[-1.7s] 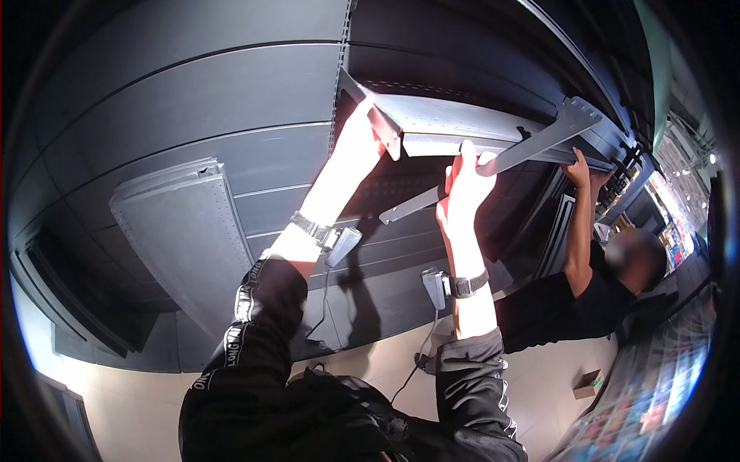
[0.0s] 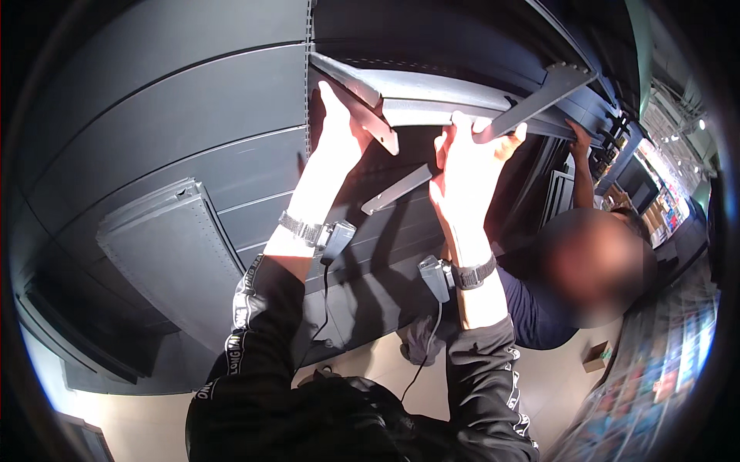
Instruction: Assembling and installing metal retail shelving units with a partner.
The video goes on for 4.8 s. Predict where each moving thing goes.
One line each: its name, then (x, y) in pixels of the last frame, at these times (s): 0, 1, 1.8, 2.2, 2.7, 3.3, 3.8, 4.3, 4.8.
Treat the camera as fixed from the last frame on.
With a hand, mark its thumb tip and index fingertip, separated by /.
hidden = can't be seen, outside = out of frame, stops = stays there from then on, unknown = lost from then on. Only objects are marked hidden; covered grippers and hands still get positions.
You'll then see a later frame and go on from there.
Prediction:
black metal shelf bracket: (499, 126) (480, 139) (482, 139) (482, 143) (487, 150) (445, 263) (331, 419) (301, 429) (304, 440)
long gray metal shelf: (474, 102) (458, 112) (457, 113) (460, 115) (461, 117) (485, 114) stops
left hand: (327, 74)/(386, 79) (351, 78)/(374, 89) (355, 82)/(353, 102) (355, 87)/(360, 96) (321, 93)/(359, 104) (313, 308)/(328, 308) (308, 378)/(320, 369) (234, 395)/(247, 399) (272, 422)/(281, 425)
right hand: (483, 132)/(469, 136) (453, 133)/(458, 142) (456, 133)/(459, 134) (456, 135)/(463, 145) (470, 135)/(471, 150) (398, 341)/(401, 339) (363, 436)/(367, 429) (311, 458)/(322, 455) outside

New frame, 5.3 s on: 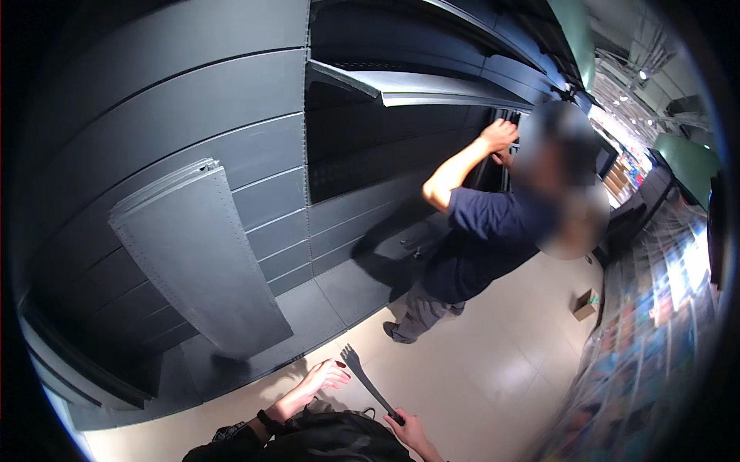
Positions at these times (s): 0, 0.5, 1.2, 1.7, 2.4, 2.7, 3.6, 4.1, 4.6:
black metal shelf bracket: (371, 387) (403, 393) (416, 377) (401, 355) (437, 391) (427, 389) (369, 402) (374, 406) (405, 407)
left hand: (331, 359)/(343, 368) (368, 353)/(371, 356) (380, 326)/(381, 332) (361, 308)/(358, 317) (385, 375)/(381, 385) (375, 374)/(372, 382) (319, 367)/(316, 372) (326, 371)/(320, 377) (366, 374)/(355, 370)
right hand: (385, 417)/(391, 417) (415, 413)/(422, 410) (421, 393)/(426, 387) (413, 370)/(416, 364) (449, 395)/(447, 389) (440, 393)/(438, 386) (389, 414)/(391, 404) (393, 417)/(394, 409) (416, 418)/(419, 409)

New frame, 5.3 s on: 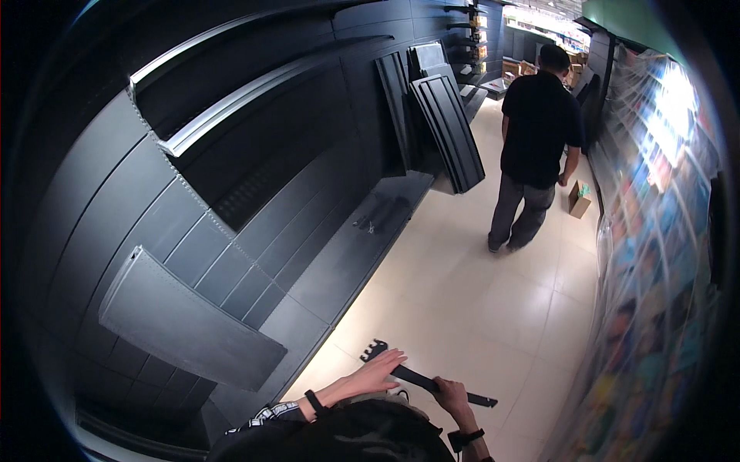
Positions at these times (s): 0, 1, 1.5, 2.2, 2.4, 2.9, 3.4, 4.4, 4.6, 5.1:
black metal shelf bracket: (421, 381) (405, 287) (475, 279) (436, 343) (420, 367) (425, 355) (478, 343) (517, 353) (509, 342) (516, 293)
left hand: (398, 383)/(406, 356) (399, 296)/(394, 297) (474, 292)/(465, 301) (437, 358)/(424, 352) (423, 379)/(411, 375) (423, 371)/(411, 362) (468, 364)/(456, 349) (496, 362)/(489, 356) (498, 342)/(499, 334) (537, 313)/(521, 300)
right hand: (431, 387)/(435, 383) (464, 264)/(465, 257) (504, 249)/(496, 262) (438, 298)/(442, 322) (420, 334)/(426, 355) (425, 327)/(430, 354) (502, 305)/(499, 331) (563, 332)/(554, 328) (544, 349)/(544, 348) (550, 329)/(551, 339)

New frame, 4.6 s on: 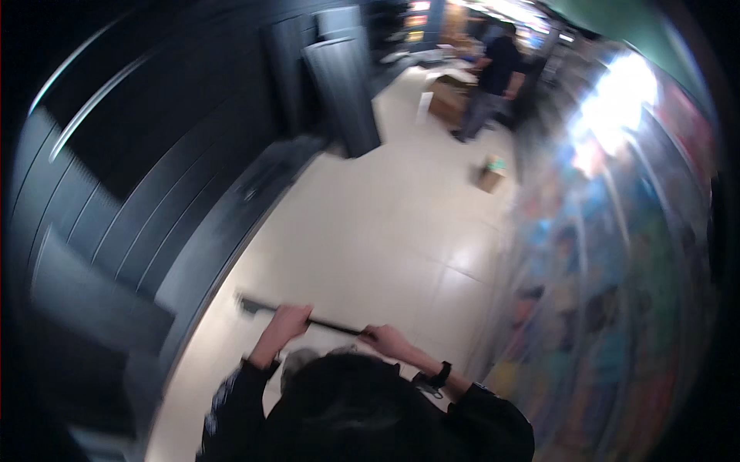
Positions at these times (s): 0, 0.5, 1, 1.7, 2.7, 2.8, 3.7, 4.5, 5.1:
black metal shelf bracket: (316, 322) (325, 268) (289, 281) (265, 241) (206, 247) (202, 246) (101, 187) (92, 175) (91, 175)
left hand: (304, 320)/(306, 311) (320, 296)/(301, 278) (311, 279)/(317, 291) (204, 244)/(215, 241) (174, 285)/(187, 274) (173, 291)/(187, 284) (106, 242)/(114, 238) (93, 166)/(98, 172) (92, 166)/(98, 171)
right hand: (359, 338)/(366, 336) (369, 316)/(372, 327) (330, 316)/(336, 327) (303, 254)/(313, 265) (236, 216)/(241, 222) (227, 219)/(233, 225) (113, 190)/(118, 194) (96, 184)/(99, 187) (95, 185)/(99, 186)

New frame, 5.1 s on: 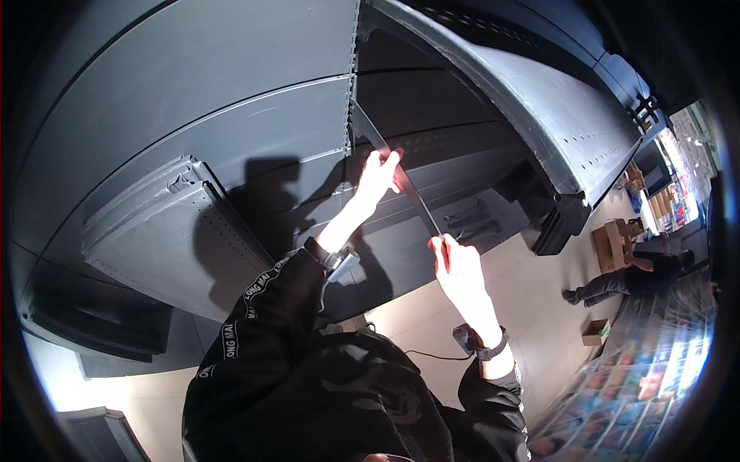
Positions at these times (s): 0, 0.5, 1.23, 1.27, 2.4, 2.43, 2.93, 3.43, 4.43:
right hand: (435, 242)/(439, 249) (435, 240)/(439, 249) (433, 244)/(439, 254) (433, 243)/(438, 253) (430, 240)/(436, 232) (431, 240)/(436, 231) (432, 243)/(435, 233) (437, 236)/(436, 240) (429, 244)/(432, 246)

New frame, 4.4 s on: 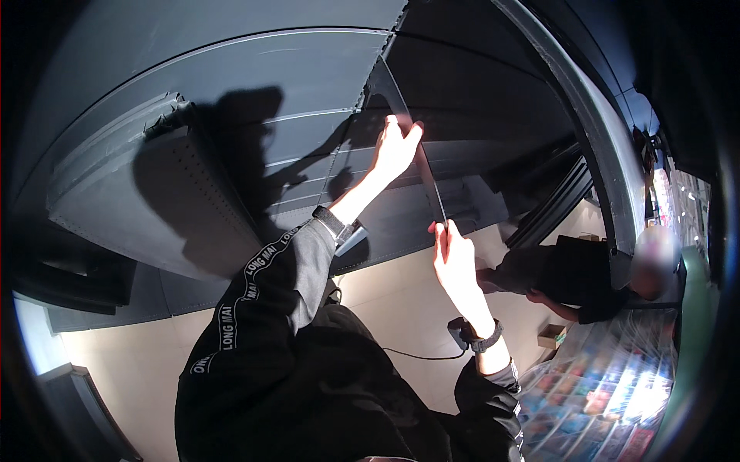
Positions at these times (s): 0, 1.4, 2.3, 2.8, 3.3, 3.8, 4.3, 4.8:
right hand: (437, 231)/(438, 233) (434, 230)/(436, 229) (438, 225)/(447, 224) (439, 227)/(441, 227) (453, 214)/(455, 218) (460, 208)/(461, 211) (446, 227)/(444, 236) (445, 229)/(443, 240)

